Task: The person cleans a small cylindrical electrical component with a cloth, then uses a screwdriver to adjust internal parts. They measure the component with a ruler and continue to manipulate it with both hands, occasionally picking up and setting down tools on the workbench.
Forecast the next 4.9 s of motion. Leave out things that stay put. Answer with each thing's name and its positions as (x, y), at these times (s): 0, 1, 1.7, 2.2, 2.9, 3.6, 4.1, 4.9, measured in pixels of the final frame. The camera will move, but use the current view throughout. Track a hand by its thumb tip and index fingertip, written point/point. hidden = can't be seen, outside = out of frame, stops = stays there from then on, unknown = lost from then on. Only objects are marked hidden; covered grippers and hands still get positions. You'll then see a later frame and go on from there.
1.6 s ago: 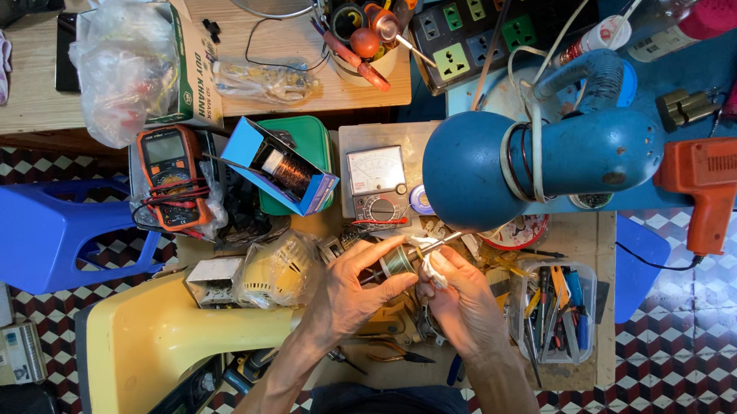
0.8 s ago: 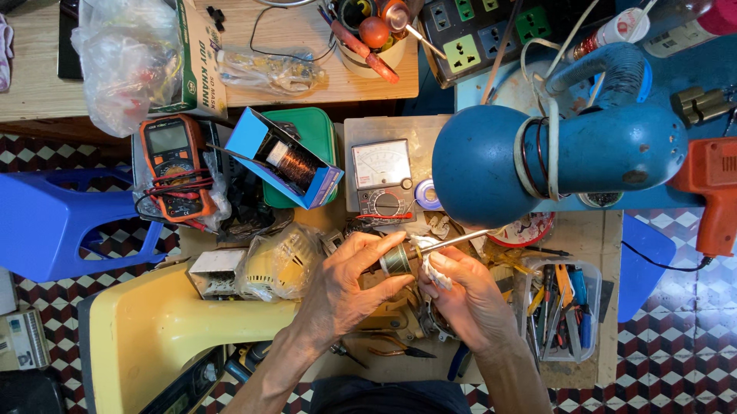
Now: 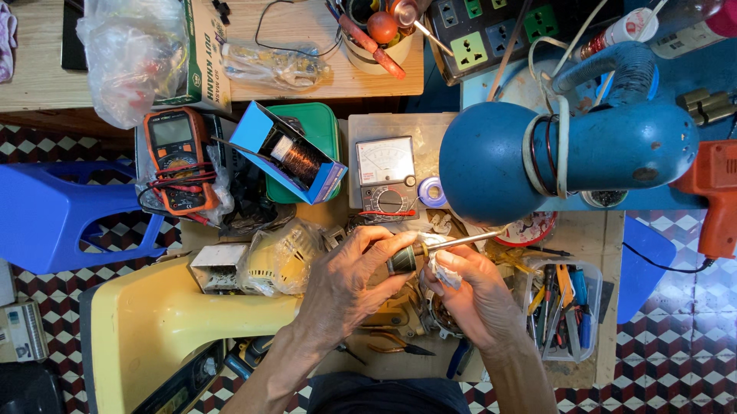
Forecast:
motor rotor with steel shaft: (404, 258) (402, 267) (394, 265) (392, 262) (366, 272) (355, 283) (358, 298) (341, 311)
small white cleaning cloth: (442, 267) (440, 275) (443, 273) (438, 268) (439, 257) (422, 328) (414, 384) (428, 404)
left hand: (408, 286)/(411, 236) (403, 293)/(407, 246) (403, 289)/(401, 242) (404, 285)/(395, 237) (377, 290)/(365, 252) (372, 293)/(353, 257) (361, 300)/(356, 274) (334, 306)/(332, 288)
right hand: (452, 260)/(445, 246) (445, 262)/(437, 250) (449, 258)/(438, 250) (443, 257)/(432, 244) (443, 254)/(441, 242) (430, 338)/(435, 311) (421, 386)/(424, 374) (417, 373)/(407, 377)

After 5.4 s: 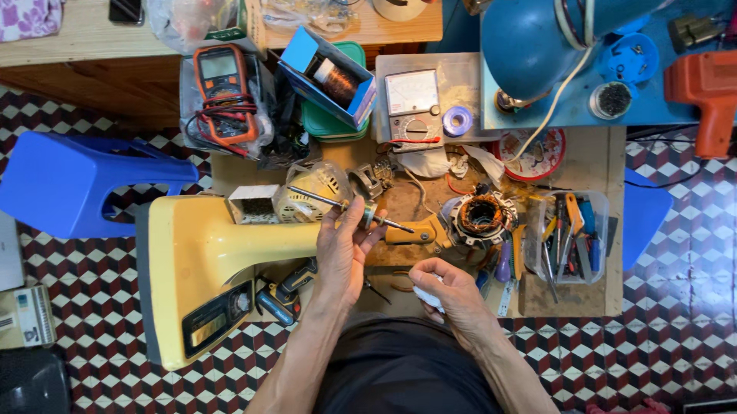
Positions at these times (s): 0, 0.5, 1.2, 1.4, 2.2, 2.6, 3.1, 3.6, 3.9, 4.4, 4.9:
motor rotor with steel shaft: (364, 214) (386, 227) (400, 237) (397, 237) (392, 239) (386, 233) (393, 183) (410, 152) stops
small white cleaning cloth: (430, 297) (440, 298) (481, 299) (474, 291) (465, 292) (453, 288) (428, 291) (418, 282) (417, 280) (411, 282) (409, 281)
left hand: (357, 204)/(352, 198) (379, 217)/(373, 212) (394, 226)/(389, 223) (389, 226)/(385, 223) (384, 228)/(382, 225) (378, 224)/(374, 220) (385, 174)/(381, 173) (402, 142)/(393, 135) (400, 141)/(391, 134) (394, 140)/(391, 138) (398, 139)/(390, 140)
right hand: (416, 273)/(414, 275) (433, 273)/(424, 274) (487, 275)/(474, 269) (475, 281)/(465, 261) (460, 292)/(457, 273) (452, 294)/(453, 269) (435, 291)/(425, 288) (425, 278)/(415, 284) (423, 275)/(414, 282) (417, 276)/(407, 284) (413, 275)/(405, 283)

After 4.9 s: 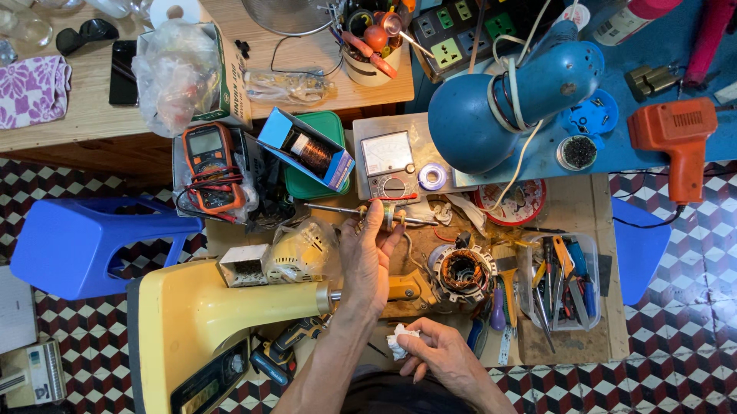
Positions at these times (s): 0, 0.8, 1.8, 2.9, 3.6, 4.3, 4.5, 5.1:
motor rotor with steel shaft: (385, 215) (389, 220) (347, 251) outside (725, 398) (719, 284) (727, 268) (705, 236)
small white cleaning cloth: (402, 340) (402, 340) (447, 363) hidden hidden hidden hidden hidden
left hand: (374, 208)/(370, 205) (382, 214)/(372, 209) (337, 243)/(336, 241) (584, 406)/(583, 403) outside/(710, 380) (724, 285)/(705, 281) outside/(701, 258) (716, 229)/(682, 229)
right hand: (405, 335)/(399, 342) (405, 335)/(399, 341) (451, 358)/(446, 362) outside outside outside outside (660, 206)/(642, 185)

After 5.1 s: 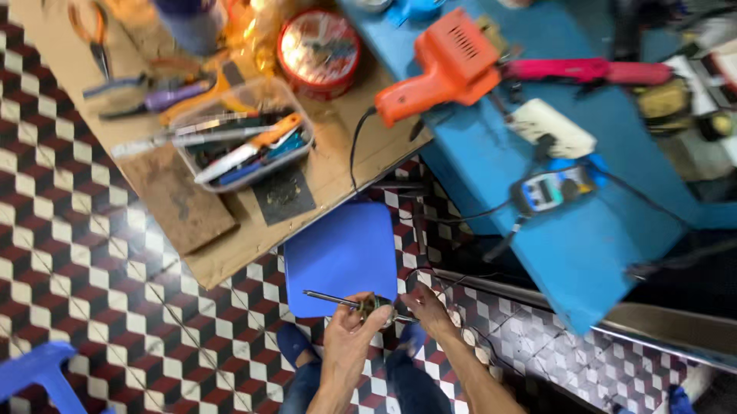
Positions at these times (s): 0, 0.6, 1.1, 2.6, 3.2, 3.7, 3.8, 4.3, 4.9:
motor rotor with steel shaft: (373, 308) (391, 283) (401, 278) (408, 329) (287, 344) (46, 375) outside outside outside
pair of hammers: hidden (394, 210) (403, 205) (394, 265) (319, 261) (167, 252) (134, 224) (122, 116) (227, 92)
left hand: (383, 306)/(372, 292) (401, 286)/(388, 277) (414, 280)/(405, 271) (411, 324)/(398, 309) unknown
right hand: (396, 291)/(410, 272) (396, 281)/(397, 273) (402, 228)/(420, 216) (393, 270)/(401, 277) unknown

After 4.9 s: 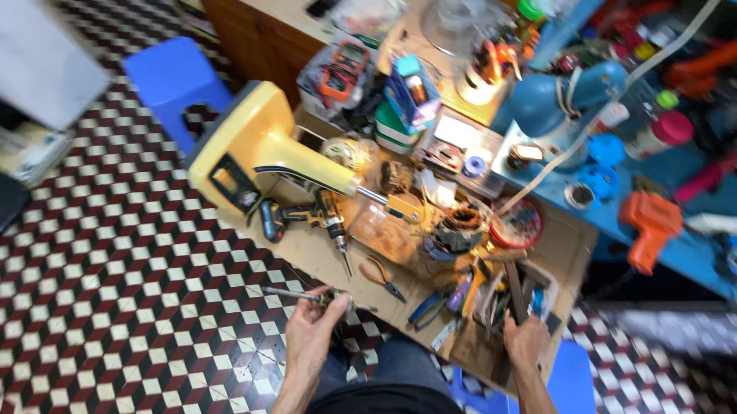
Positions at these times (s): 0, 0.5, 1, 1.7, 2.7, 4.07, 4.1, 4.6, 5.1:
motor rotor with steel shaft: (336, 301) (372, 269) (387, 266) (396, 271) (377, 277) (365, 260) (367, 260) (409, 310) (473, 312)
pair of hammers: (517, 287) (529, 321) stops
brown wooden block: (480, 351) (480, 351) (480, 351) (480, 351) (483, 370) (410, 239) stops
left hand: (345, 301)/(334, 290) (376, 252)/(375, 261) (400, 249)/(395, 263) (412, 256)/(403, 270) (392, 267)/(384, 278) (374, 273)/(372, 259) (378, 273)/(375, 258) (412, 321)/(412, 300) (383, 252)/(385, 265)
right hand: (502, 302)/(529, 305) (468, 308)/(481, 301) (421, 312)/(427, 307) (452, 353)/(456, 359) (507, 378)/(500, 372) (393, 311)/(401, 309) (390, 314)/(402, 310) (396, 318)/(421, 315) (460, 302)/(478, 319)

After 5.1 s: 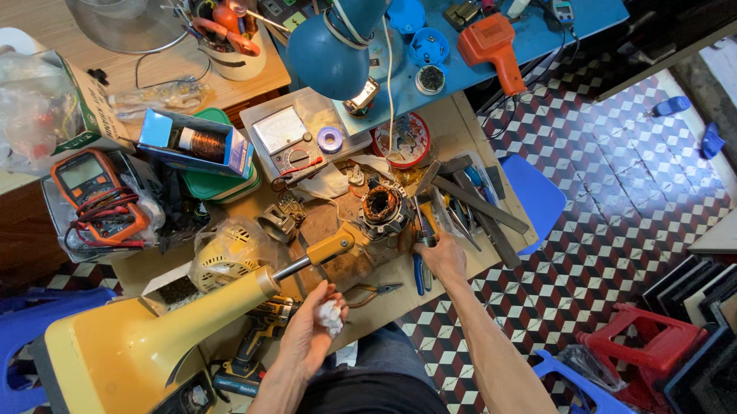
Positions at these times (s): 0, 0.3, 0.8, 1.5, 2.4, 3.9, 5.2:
motor rotor with steel shaft: (425, 233) (425, 248) (428, 261) (425, 263) (421, 230) hidden (409, 222)
small white cleaning cloth: (329, 316) (336, 302) (318, 181) stops
yellow fan stand with motor: (182, 328) (182, 328) (182, 328) (168, 324) (137, 327) outside (93, 333)
left hand: (323, 281)/(335, 284) (335, 274)/(338, 266) (316, 195)/(294, 178) (394, 223)/(351, 191) (370, 221)/(328, 183) (123, 235)/outside (266, 157)/(197, 119)
right hand: (411, 240)/(432, 232) (406, 247)/(425, 238) (415, 263)/(432, 252) (413, 267)/(428, 258) (394, 226)/(418, 217) (310, 208)/(333, 192) (386, 216)/(411, 205)

